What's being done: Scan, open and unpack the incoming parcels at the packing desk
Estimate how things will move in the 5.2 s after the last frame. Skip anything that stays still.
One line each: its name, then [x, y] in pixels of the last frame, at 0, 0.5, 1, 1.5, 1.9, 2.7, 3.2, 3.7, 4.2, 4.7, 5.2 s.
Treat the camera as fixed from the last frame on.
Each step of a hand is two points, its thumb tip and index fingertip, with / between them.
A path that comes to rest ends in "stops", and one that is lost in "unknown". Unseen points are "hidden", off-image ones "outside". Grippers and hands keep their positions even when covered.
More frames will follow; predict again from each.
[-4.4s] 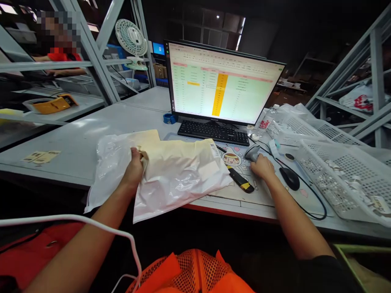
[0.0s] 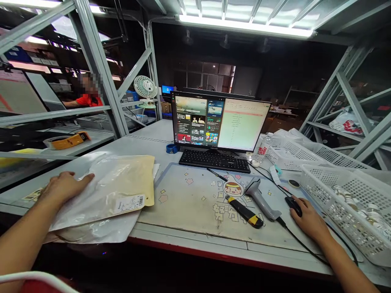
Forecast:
white and yellow plastic mailer bag: [101, 231] [93, 234] stops
left hand: [97, 172]/[76, 176] [179, 281]/[187, 275] [221, 193]/[225, 180] [181, 158]/[181, 154] [190, 161]/[189, 155] stops

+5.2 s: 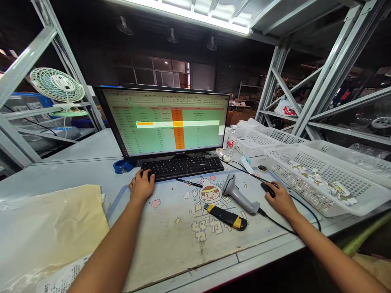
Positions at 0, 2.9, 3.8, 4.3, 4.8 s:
left hand: [152, 173]/[150, 171] [165, 178]/[158, 171] stops

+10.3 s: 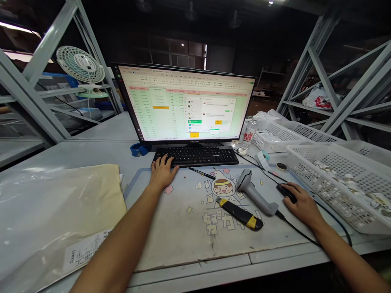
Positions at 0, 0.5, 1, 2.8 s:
white and yellow mailer bag with shipping label: [57, 222] [57, 222] [57, 222] [36, 238]
left hand: [177, 165]/[172, 158] [176, 165]/[172, 158] [177, 165]/[172, 158] [10, 221]/outside

